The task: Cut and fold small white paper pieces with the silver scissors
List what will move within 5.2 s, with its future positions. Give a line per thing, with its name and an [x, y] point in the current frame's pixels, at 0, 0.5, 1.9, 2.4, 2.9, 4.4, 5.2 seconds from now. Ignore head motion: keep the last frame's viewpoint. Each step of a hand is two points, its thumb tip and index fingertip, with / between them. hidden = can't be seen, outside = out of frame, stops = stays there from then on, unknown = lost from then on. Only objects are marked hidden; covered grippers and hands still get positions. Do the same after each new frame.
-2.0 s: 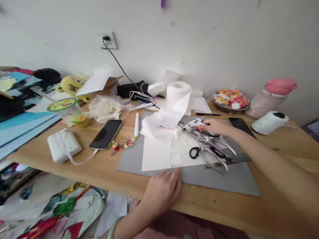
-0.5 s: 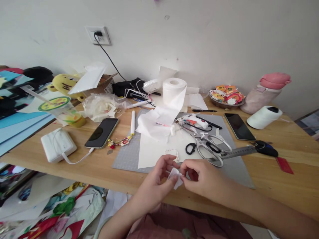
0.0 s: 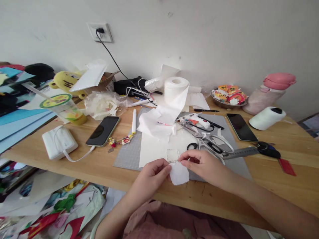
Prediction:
small white tissue square: [179, 173] [177, 181] [171, 170] [174, 174] [173, 158] [173, 151] [172, 150]
left hand: [172, 166]/[169, 178] [175, 170]/[174, 171] [167, 164]/[164, 170] [167, 165]/[160, 170] [171, 162]/[163, 170] [169, 156]/[167, 162] [169, 157]/[167, 162]
right hand: [182, 162]/[178, 165] [179, 168]/[177, 171] [180, 175]/[186, 172] [179, 176]/[186, 178] [179, 164]/[177, 165] [181, 158]/[175, 153] [183, 157]/[178, 152]

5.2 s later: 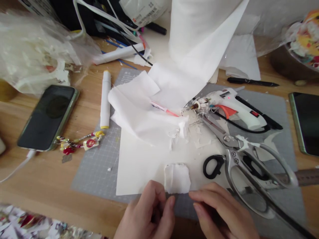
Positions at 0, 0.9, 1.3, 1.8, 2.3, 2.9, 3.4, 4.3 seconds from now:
left hand: [170, 198]/[164, 210] [166, 188]/[170, 171] [165, 187]/[168, 170] [162, 186]/[166, 170] [163, 188]/[166, 171] [174, 190]/[171, 167] [171, 198]/[167, 179] [159, 191]/[165, 179]
right hand: [198, 208]/[189, 200] [181, 210]/[181, 175] [178, 211]/[179, 175] [179, 208]/[178, 172] [178, 214]/[177, 177] [171, 226]/[174, 173] [189, 212]/[185, 178] [190, 209]/[184, 183]

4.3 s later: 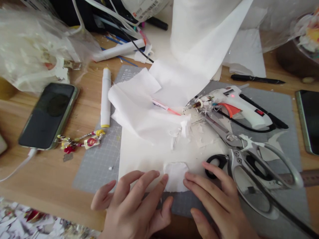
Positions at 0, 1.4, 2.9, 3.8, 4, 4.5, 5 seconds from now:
left hand: [161, 191]/[167, 179] [165, 198]/[167, 188] [165, 186]/[171, 167] [173, 188]/[175, 169] [173, 190]/[175, 169] [164, 177]/[159, 155] [163, 179]/[159, 157]
right hand: [193, 209]/[186, 183] [194, 204]/[185, 193] [183, 214]/[184, 173] [173, 229]/[176, 177] [170, 232]/[176, 175] [190, 214]/[188, 186] [189, 203]/[179, 190]

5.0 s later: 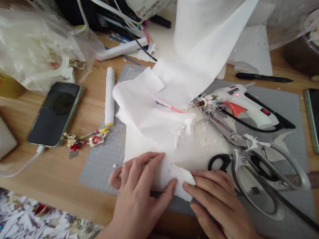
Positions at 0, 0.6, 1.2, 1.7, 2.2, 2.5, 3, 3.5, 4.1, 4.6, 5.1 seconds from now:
small white tissue square: [181, 181] [182, 187] [199, 186] [200, 187] [203, 197] [196, 188] [200, 178] [200, 174] [191, 171] [192, 167] [192, 168]
left hand: [166, 177]/[162, 155] [158, 177]/[165, 157] [154, 176]/[165, 159] [157, 195]/[163, 193] [162, 187]/[171, 188] [152, 191]/[161, 193] [146, 182]/[153, 184] [149, 179]/[158, 173] [164, 174]/[169, 175] [160, 173]/[165, 173] [162, 173]/[169, 170]
right hand: [192, 201]/[183, 188] [201, 203]/[188, 196] [225, 198]/[210, 189] [226, 199]/[211, 188] [231, 203]/[215, 197] [220, 195]/[205, 187] [222, 199]/[210, 180] [218, 195]/[210, 175] [208, 200]/[198, 176] [201, 196]/[196, 170] [204, 195]/[197, 170]

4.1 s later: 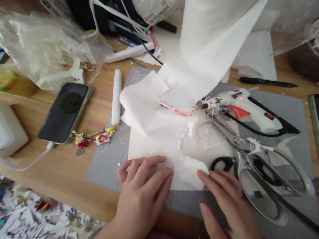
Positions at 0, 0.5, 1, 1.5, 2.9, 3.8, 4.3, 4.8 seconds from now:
small white tissue square: [193, 172] [195, 168] [195, 169] [195, 168] [200, 191] [200, 188] [202, 190] [205, 189]
left hand: [167, 174]/[172, 175] [163, 173]/[168, 173] [165, 173]/[172, 170] [160, 166]/[167, 163] [164, 173]/[174, 170] [164, 180]/[169, 184] [164, 180]/[172, 184] [164, 167]/[168, 161]
right hand: [210, 202]/[201, 177] [204, 197]/[199, 171] [206, 196]/[200, 171] [207, 198]/[202, 172] [223, 203]/[208, 186] [222, 207]/[211, 186] [222, 207]/[212, 188] [228, 208]/[216, 187]

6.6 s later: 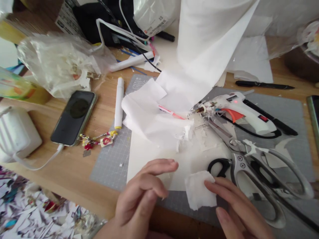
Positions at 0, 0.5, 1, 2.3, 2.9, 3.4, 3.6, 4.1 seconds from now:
left hand: [154, 186]/[165, 193] [166, 173]/[177, 173] [186, 157]/[186, 157] [184, 157]/[186, 153] [182, 160]/[181, 161] [175, 163]/[176, 166] [176, 158]/[175, 166] [173, 157]/[178, 164]

